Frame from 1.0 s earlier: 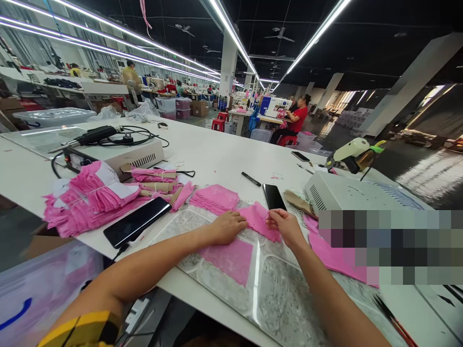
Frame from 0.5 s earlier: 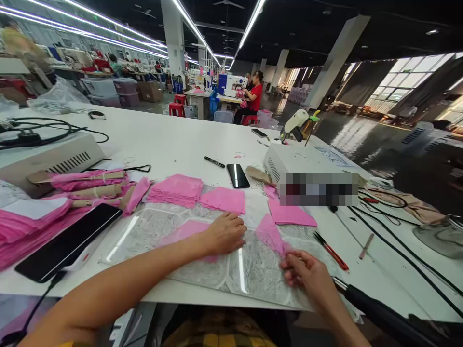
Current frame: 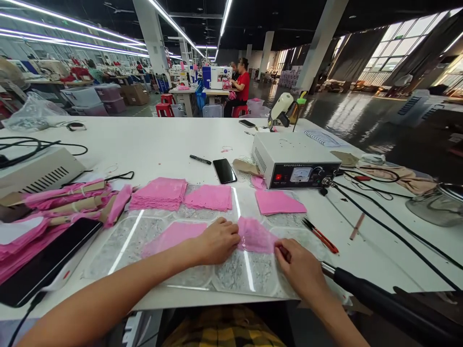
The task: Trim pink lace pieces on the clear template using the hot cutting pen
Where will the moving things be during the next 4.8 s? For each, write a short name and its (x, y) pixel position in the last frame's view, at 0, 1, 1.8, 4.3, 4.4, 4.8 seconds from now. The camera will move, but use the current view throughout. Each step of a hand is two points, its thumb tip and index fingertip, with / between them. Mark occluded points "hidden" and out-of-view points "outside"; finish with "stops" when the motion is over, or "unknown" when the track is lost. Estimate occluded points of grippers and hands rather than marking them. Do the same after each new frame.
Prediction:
pink fabric piece: hidden hidden hidden (282, 201) (283, 201) (263, 211)
left hand: (237, 245)/(232, 247) (235, 265)/(240, 261) (235, 266)/(240, 263) (272, 207)/(267, 206) (271, 206)/(267, 206) (249, 226)/(249, 232)
right hand: (277, 246)/(275, 248) (251, 256)/(249, 262) (264, 273)/(274, 288) unknown

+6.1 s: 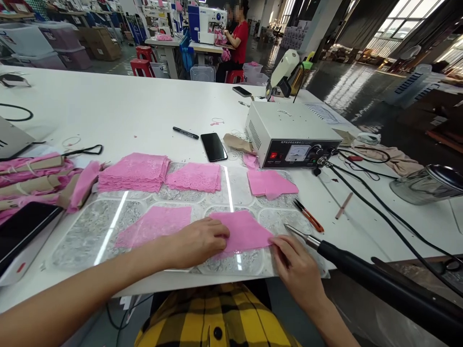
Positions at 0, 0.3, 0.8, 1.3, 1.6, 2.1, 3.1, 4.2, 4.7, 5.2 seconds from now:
pink fabric piece: (242, 231) (248, 229) (230, 222) (228, 221) (228, 221) (229, 221) (228, 219) (227, 218) (227, 220) (239, 240)
left hand: (220, 246)/(216, 254) (244, 250)/(243, 251) (267, 246)/(263, 245) (261, 238)/(261, 247) (264, 242)/(263, 246) (265, 247)/(263, 246) (263, 239)/(262, 245) (260, 234)/(259, 245) (261, 233)/(260, 242) (247, 208)/(244, 215)
right hand: (276, 247)/(269, 240) (278, 246)/(272, 241) (279, 244)/(275, 241) (282, 243)/(275, 239) (283, 245)/(276, 240) (282, 243)/(276, 243) (283, 239)/(275, 241) (282, 240)/(275, 238) (281, 241)/(277, 239) (280, 245)/(275, 242)

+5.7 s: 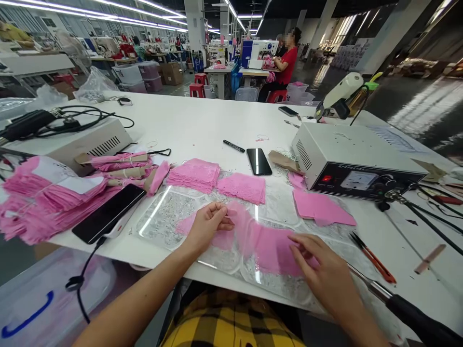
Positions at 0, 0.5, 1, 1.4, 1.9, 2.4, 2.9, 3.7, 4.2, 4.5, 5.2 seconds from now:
pink fabric piece: (241, 226) (223, 229) (221, 226) (212, 226) (214, 227) (211, 218) (212, 228) (212, 226) stops
black hot cutting pen: (414, 320) (414, 320) (414, 320) (414, 320) (414, 320) (414, 320) (414, 320) (414, 320) (414, 320) (414, 320) outside
left hand: (234, 207)/(226, 213) (209, 212)/(208, 219) (199, 222)/(199, 229) (185, 235)/(189, 237) (192, 219)/(193, 224) (194, 196)/(193, 203) (181, 228)/(184, 231) (183, 235)/(192, 228) (205, 244)/(217, 237) (269, 257)/(285, 254) (289, 286)/(307, 263)
right hand: (294, 245)/(288, 238) (245, 239)/(243, 238) (247, 217)/(248, 223) (236, 214)/(233, 216) (236, 239)/(235, 245) (231, 221)/(234, 228) (231, 240)/(232, 249) (232, 243)/(232, 250) (299, 249)/(293, 251) (366, 311)/(356, 312) outside

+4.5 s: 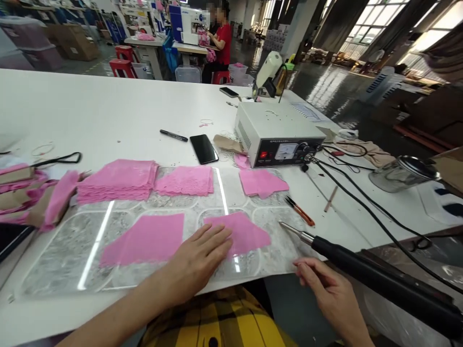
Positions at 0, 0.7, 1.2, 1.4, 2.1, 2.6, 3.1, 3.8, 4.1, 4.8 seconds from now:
black hot cutting pen: (380, 280) (374, 265) (360, 259) (363, 259) (361, 258) (364, 257) (362, 257) (360, 253) (360, 252) hidden
left hand: (219, 253)/(234, 243) (244, 269)/(256, 242) (254, 270)/(260, 241) (256, 269)/(259, 241) (262, 274)/(258, 239) (263, 273)/(259, 239) (262, 272)/(259, 238) (262, 273)/(259, 239) (262, 273)/(258, 239) (201, 264)/(220, 258)
right hand: (299, 264)/(294, 266) (355, 247)/(357, 228) (356, 249)/(345, 239) (362, 251)/(348, 241) (357, 253)/(351, 241) (362, 255)/(356, 241) (353, 252)/(350, 241) (346, 247)/(346, 242) (342, 245)/(344, 241) unknown

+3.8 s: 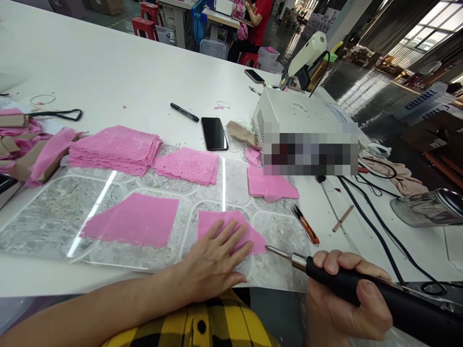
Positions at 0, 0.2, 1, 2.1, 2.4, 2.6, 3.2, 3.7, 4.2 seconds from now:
black hot cutting pen: (375, 296) (376, 295) hidden (257, 296) (256, 298) (249, 290) (189, 278) (188, 271) (188, 269)
left hand: (249, 281)/(252, 244) (248, 281)/(252, 244) (185, 257)/(206, 255) (189, 254)/(207, 251) (189, 253)/(207, 250) (161, 242)/(185, 235) (146, 276)/(162, 243) (149, 279)/(164, 243) (149, 280)/(163, 243)

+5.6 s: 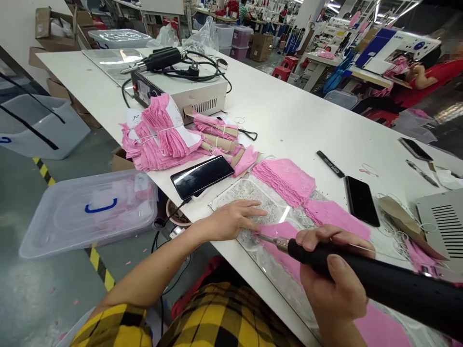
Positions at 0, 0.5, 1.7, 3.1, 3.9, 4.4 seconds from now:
black hot cutting pen: (369, 278) (361, 271) (369, 263) (417, 259) (406, 261) (398, 259)
right hand: (328, 251)/(336, 242) (321, 248)/(331, 240) (322, 238)/(331, 234) (365, 231)/(374, 230) (355, 233)/(363, 232) (344, 233)/(352, 231)

